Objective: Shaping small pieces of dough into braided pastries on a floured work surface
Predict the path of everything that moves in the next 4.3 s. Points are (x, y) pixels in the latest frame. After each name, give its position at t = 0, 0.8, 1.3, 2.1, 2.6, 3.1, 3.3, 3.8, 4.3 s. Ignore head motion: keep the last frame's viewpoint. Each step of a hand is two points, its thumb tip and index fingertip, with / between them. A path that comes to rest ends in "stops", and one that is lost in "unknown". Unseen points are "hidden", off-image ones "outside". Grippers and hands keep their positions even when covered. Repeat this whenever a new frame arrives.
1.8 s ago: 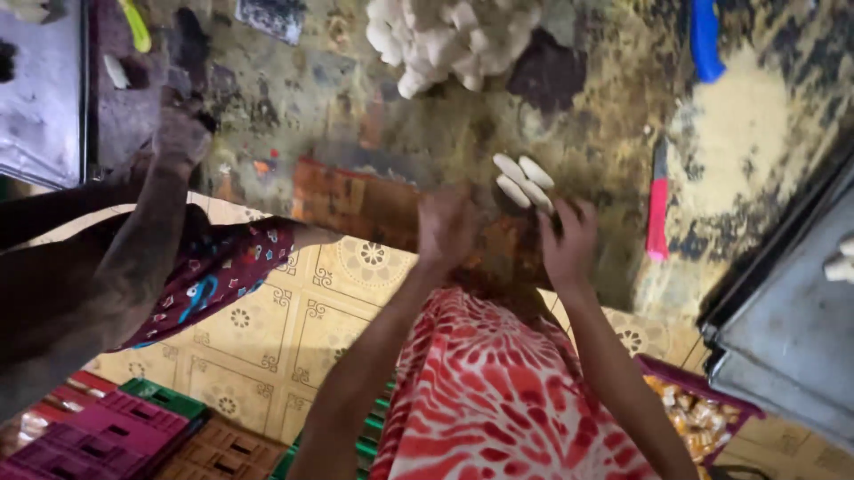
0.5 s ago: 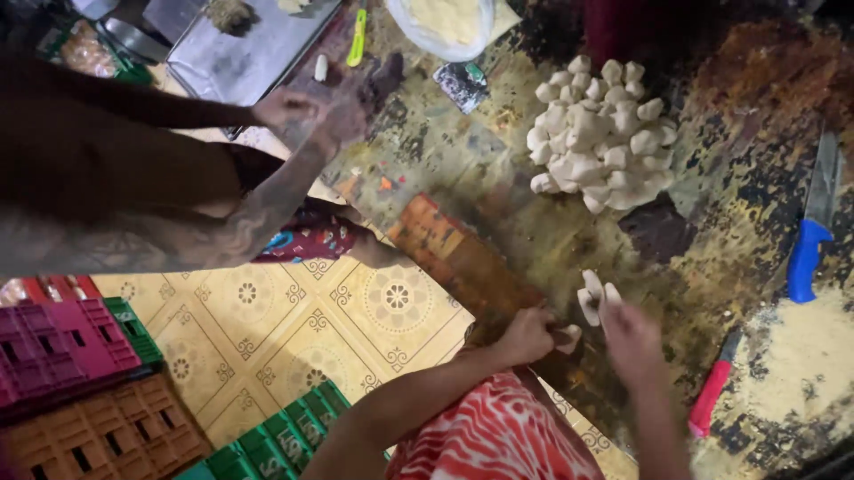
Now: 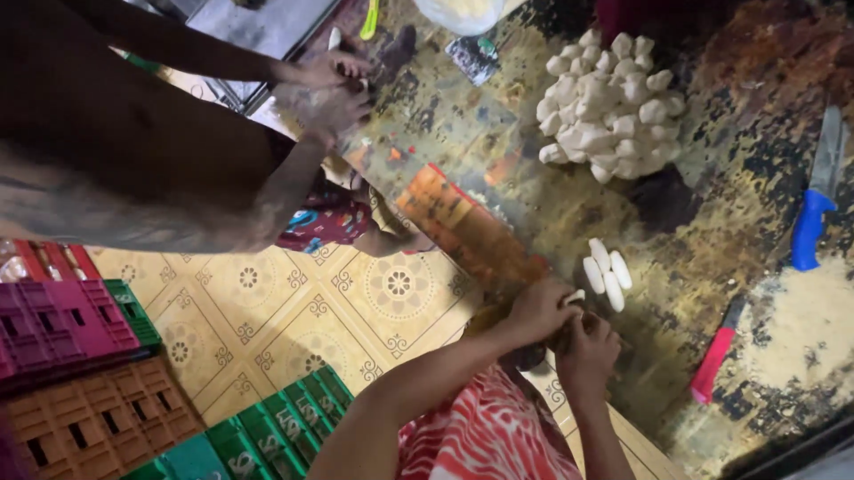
small dough piece: (574, 297) hidden hidden (569, 317) (577, 304) (586, 289) stops
small dough piece: hidden hidden hidden hidden hidden hidden hidden (541, 238) (546, 280)
left hand: (579, 310)/(567, 307) (566, 308)/(577, 291) (569, 324)/(570, 308) (568, 323)/(573, 305) (561, 321)/(563, 304) (544, 320)/(558, 292) (545, 229)/(547, 217) (531, 246)/(533, 231) (546, 293)/(550, 272)
right hand: (566, 339)/(574, 313) (567, 316)/(575, 300) (569, 323)/(578, 315) (576, 335)/(579, 318) (566, 330)/(567, 319) (589, 296)/(602, 291) (607, 302)/(616, 297) (644, 207)/(656, 198) (613, 228)/(623, 226)

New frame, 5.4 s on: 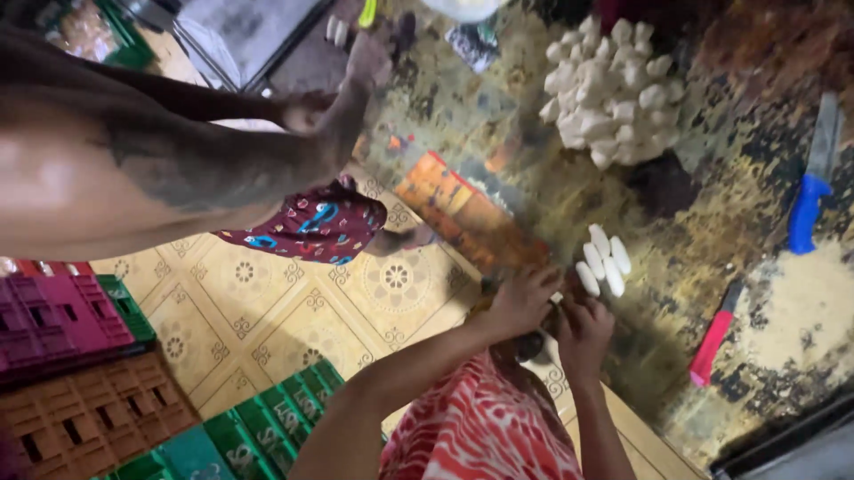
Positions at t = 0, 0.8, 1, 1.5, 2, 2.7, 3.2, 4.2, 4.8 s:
red-handled knife: (717, 335) (717, 335) (717, 335) (717, 335) (717, 335) (717, 335) (713, 330) (621, 292) (617, 287)
left hand: (554, 308)/(567, 285) (554, 304)/(555, 294) (553, 308)/(557, 292) (560, 312)/(559, 298) (544, 307)/(548, 287) (592, 318)/(613, 282) (609, 279)/(621, 258) (620, 288)/(638, 264) (622, 273)/(636, 257)
right hand: (563, 311)/(565, 304) (555, 310)/(563, 304) (554, 318)/(561, 312) (560, 315)/(565, 306) (559, 322)/(560, 322) (641, 318)/(645, 315) (694, 350)/(708, 349) (605, 323)/(623, 296) (606, 319)/(625, 287)

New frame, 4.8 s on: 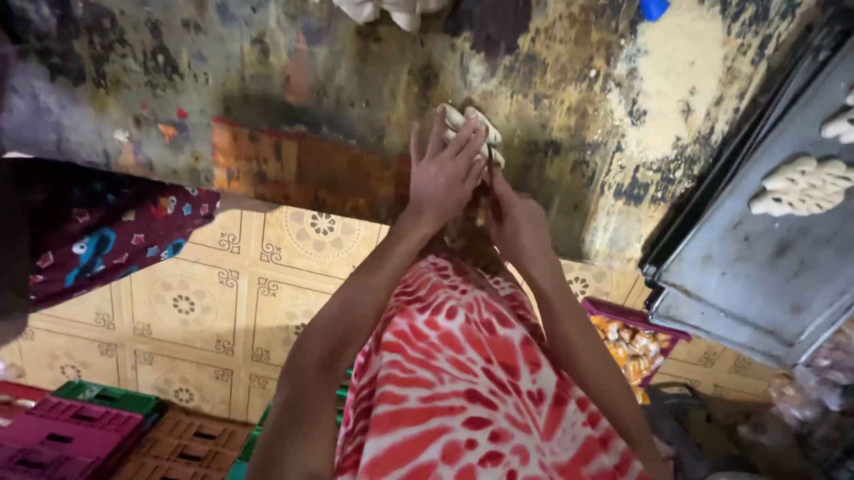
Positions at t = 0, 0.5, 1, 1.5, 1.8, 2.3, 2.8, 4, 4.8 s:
red-handled knife: (490, 165) (486, 159) (483, 156) hidden hidden hidden (512, 205) (656, 165) (704, 208)
cluster of dough rolls: (476, 137) (476, 137) (476, 137) (476, 137) (476, 137) (476, 137) (480, 150) (613, 106) (802, 134)
left hand: (483, 156)/(488, 129) (477, 146)/(483, 120) (467, 159)/(471, 132) (463, 165)/(465, 135) (458, 155)/(459, 128) (452, 152)/(453, 123) (463, 168)/(460, 134) (636, 103)/(638, 83) (841, 119)/(820, 113)
right hand: (490, 210)/(494, 167) (483, 196)/(489, 148) (482, 210)/(484, 165) (469, 230)/(471, 196) (462, 198)/(466, 158) (457, 183)/(459, 137) (505, 228)/(507, 208) (625, 213)/(673, 194) (776, 253)/(801, 235)

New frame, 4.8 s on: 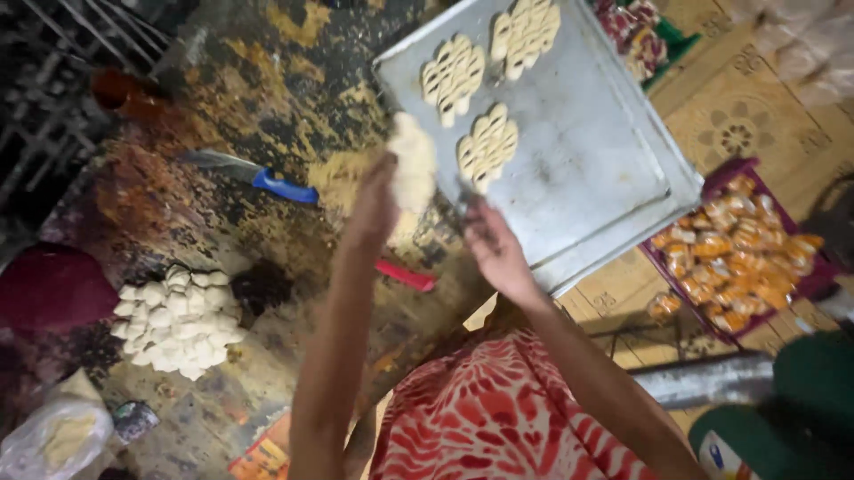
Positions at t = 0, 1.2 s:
cluster of dough rolls: (411, 163) (560, 106)
left hand: (393, 157)/(400, 149) (500, 213)/(509, 202)
right hand: (471, 235)/(475, 205) (545, 254)/(538, 220)

